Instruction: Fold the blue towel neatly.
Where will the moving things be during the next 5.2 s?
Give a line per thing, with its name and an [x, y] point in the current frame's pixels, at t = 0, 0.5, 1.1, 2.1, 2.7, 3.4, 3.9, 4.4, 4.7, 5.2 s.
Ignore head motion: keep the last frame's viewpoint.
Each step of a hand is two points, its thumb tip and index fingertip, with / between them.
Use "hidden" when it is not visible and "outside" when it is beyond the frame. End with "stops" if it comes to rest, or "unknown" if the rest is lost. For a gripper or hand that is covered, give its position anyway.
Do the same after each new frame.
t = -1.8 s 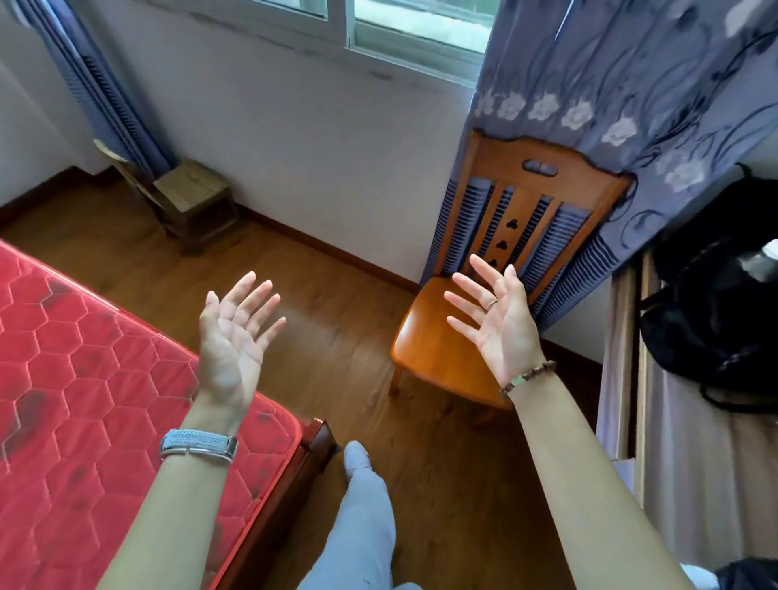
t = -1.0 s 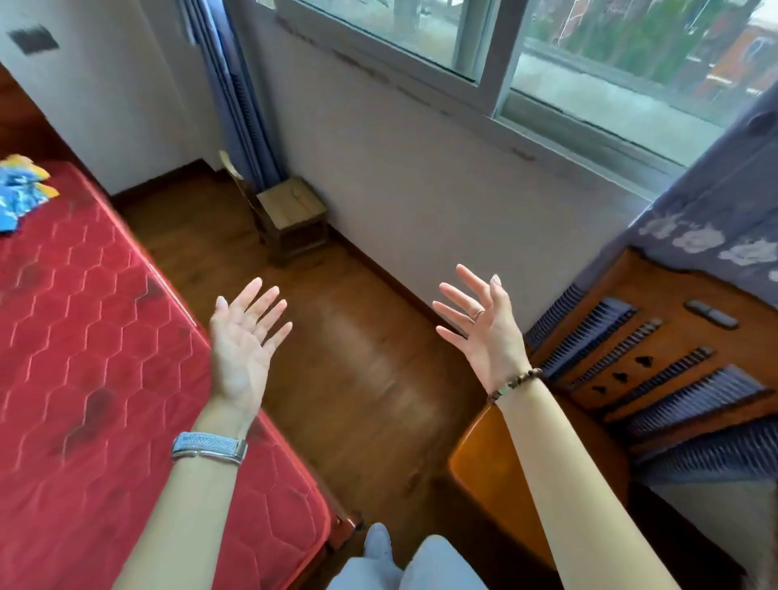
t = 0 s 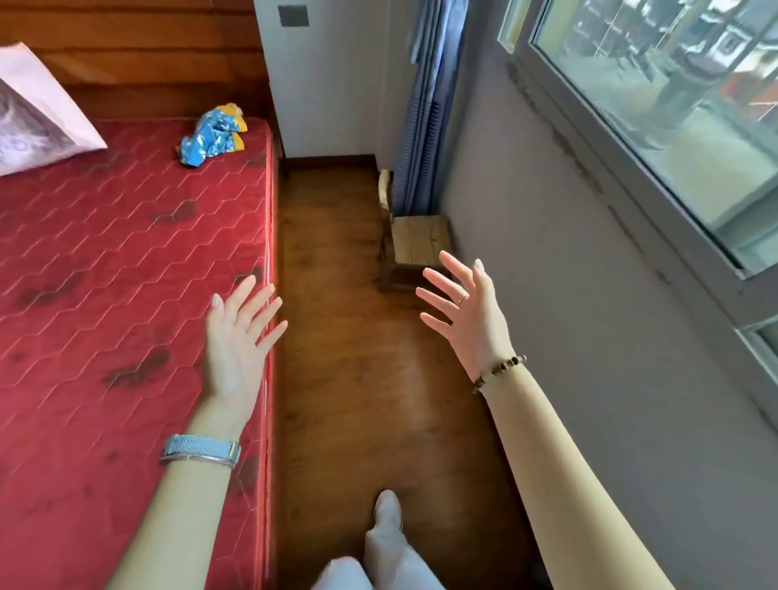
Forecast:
blue patterned towel with yellow border: [213, 134] [213, 134] [213, 134] [213, 134] [213, 134] [213, 134] [213, 134] [208, 134] [203, 131] [129, 93]
left hand: [218, 295]/[257, 278] [206, 212]/[235, 203] [169, 96]/[193, 98] [189, 38]/[201, 43] [150, 24]/[161, 29] [142, 79]/[152, 86] [163, 128]/[162, 132] [185, 159]/[186, 155] [168, 146]/[171, 147] [73, 98]/[83, 108]
right hand: [472, 258]/[439, 252] [423, 180]/[395, 180] [340, 64]/[321, 72] outside/[292, 9] outside [208, 14]/[201, 25] [199, 80]/[197, 76] [218, 117]/[210, 111] [206, 103]/[206, 105] [134, 54]/[136, 60]

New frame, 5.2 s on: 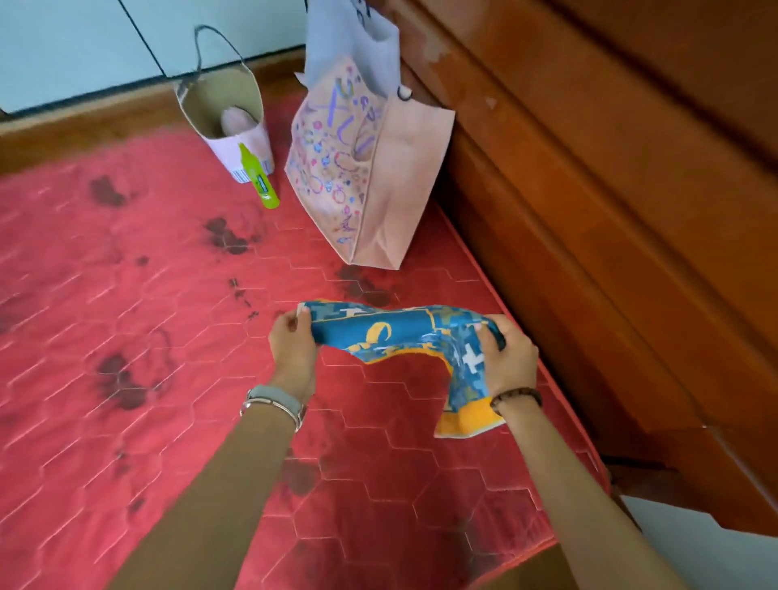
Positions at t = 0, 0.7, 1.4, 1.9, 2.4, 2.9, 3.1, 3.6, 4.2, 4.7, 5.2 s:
blue patterned towel with yellow border: [407, 338] [319, 403] [327, 430] [329, 428] [331, 428] [330, 430] [332, 431] [334, 420] [338, 415] [326, 422] [334, 446]
left hand: [303, 303]/[310, 313] [225, 452]/[222, 459] [240, 460]/[235, 456] [240, 455]/[238, 443] [241, 462]/[241, 465] [236, 446]/[242, 444] [239, 427]/[244, 428] [243, 392]/[245, 392] [252, 392]/[251, 393] [226, 461]/[231, 452] [242, 519]/[242, 518]
right hand: [479, 324]/[478, 322] [362, 430]/[363, 420] [371, 425]/[365, 408] [383, 390]/[392, 376] [381, 385]/[388, 384] [412, 401]/[414, 408] [421, 403]/[425, 414] [414, 371]/[417, 382] [407, 367]/[420, 366] [386, 393]/[398, 407] [419, 473]/[418, 476]

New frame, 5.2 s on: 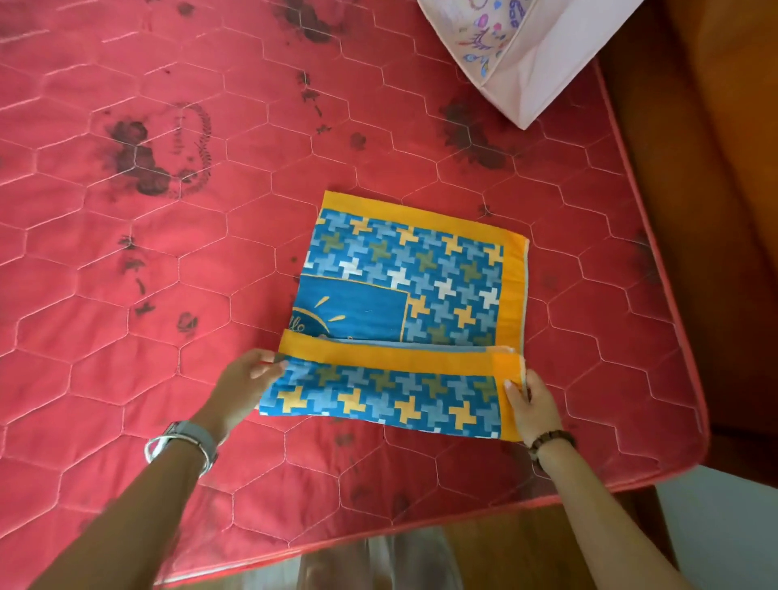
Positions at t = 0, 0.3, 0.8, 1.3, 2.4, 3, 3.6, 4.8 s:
blue patterned towel with yellow border: [401, 322] [408, 319] [409, 309] [409, 306] [411, 312] [413, 312] [414, 343] [415, 301]
left hand: [281, 366]/[282, 366] [287, 322]/[286, 324] [297, 303]/[294, 303] [378, 344]/[389, 311] [347, 356]/[332, 308] [262, 365]/[305, 327] [283, 390]/[294, 384] [305, 258]/[295, 262]
right hand: [507, 381]/[503, 384] [518, 366]/[515, 371] [518, 346]/[515, 357] [426, 356]/[432, 323] [460, 371]/[484, 338] [502, 422]/[495, 366] [526, 410]/[527, 405] [529, 267]/[534, 273]

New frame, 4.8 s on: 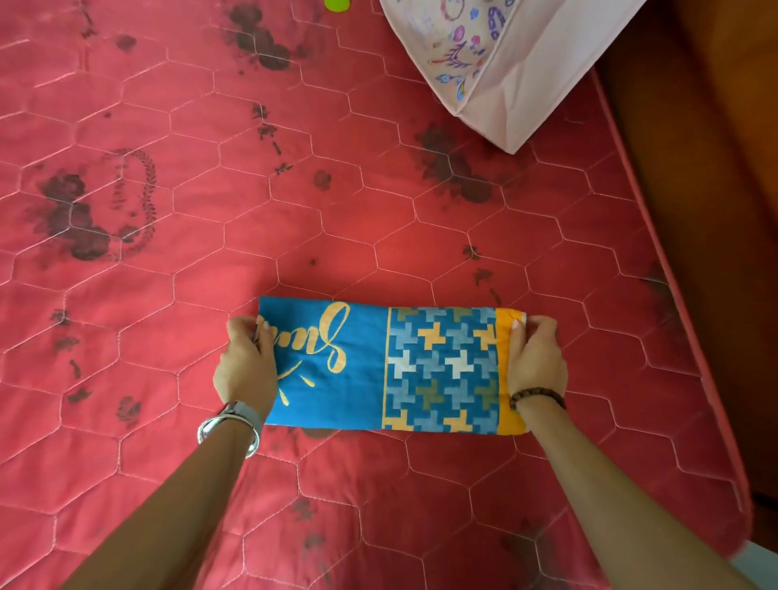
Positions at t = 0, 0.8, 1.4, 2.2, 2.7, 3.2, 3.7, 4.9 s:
blue patterned towel with yellow border: [391, 367] [388, 366] [385, 367] [386, 366] [388, 364] [395, 379] [329, 327] [383, 385]
left hand: [261, 324]/[252, 327] [353, 351]/[344, 312] [290, 348]/[270, 309] [370, 355]/[359, 314] [274, 382]/[237, 352] [283, 398]/[275, 405] [207, 318]/[193, 320] [364, 517]/[376, 511]
right hand: [523, 320]/[530, 325] [420, 358]/[431, 315] [462, 360]/[492, 319] [383, 350]/[394, 308] [353, 332]/[368, 297] [348, 348]/[375, 317] [326, 285]/[348, 274] [458, 431]/[439, 422]

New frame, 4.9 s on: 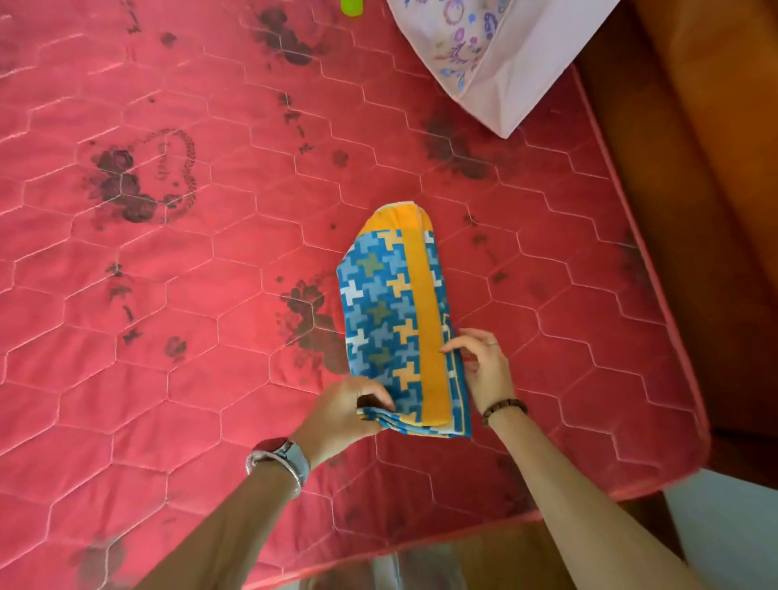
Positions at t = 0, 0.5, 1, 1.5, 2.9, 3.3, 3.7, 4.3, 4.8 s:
left hand: [385, 424]/[396, 413] [362, 337]/[346, 316] [352, 268]/[357, 269] [364, 271]/[361, 236] [379, 363]/[362, 322] [392, 431]/[389, 378] [352, 441]/[378, 415] [375, 420]/[380, 402] [360, 364]/[372, 360]
right hand: [461, 366]/[445, 356] [465, 318]/[463, 304] [426, 252]/[430, 251] [424, 262]/[437, 217] [421, 358]/[431, 318] [435, 419]/[423, 389] [466, 431]/[430, 406] [457, 396]/[451, 391] [454, 358]/[453, 368]

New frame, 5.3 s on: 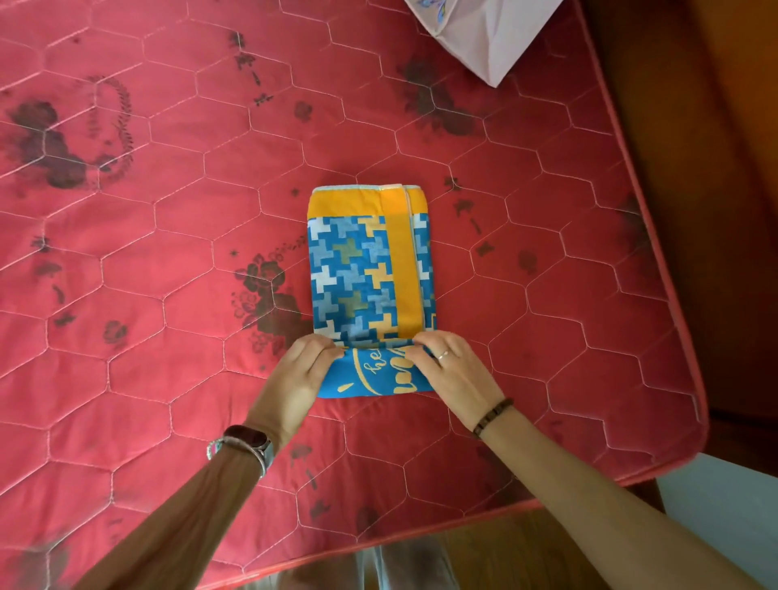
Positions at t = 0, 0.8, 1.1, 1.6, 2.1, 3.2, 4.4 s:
blue patterned towel with yellow border: [372, 292] [373, 289] [374, 304] [373, 300] [373, 301] [373, 332] [368, 304]
left hand: [321, 363]/[340, 348] [330, 383]/[339, 347] [331, 361]/[335, 348] [320, 332]/[317, 314] [316, 379]/[337, 321] [333, 317]/[309, 316] [342, 294]/[320, 276]
right hand: [433, 376]/[415, 351] [433, 368]/[420, 339] [432, 350]/[437, 336] [429, 325]/[433, 307] [435, 368]/[410, 314] [422, 303]/[438, 300] [400, 295]/[408, 273]

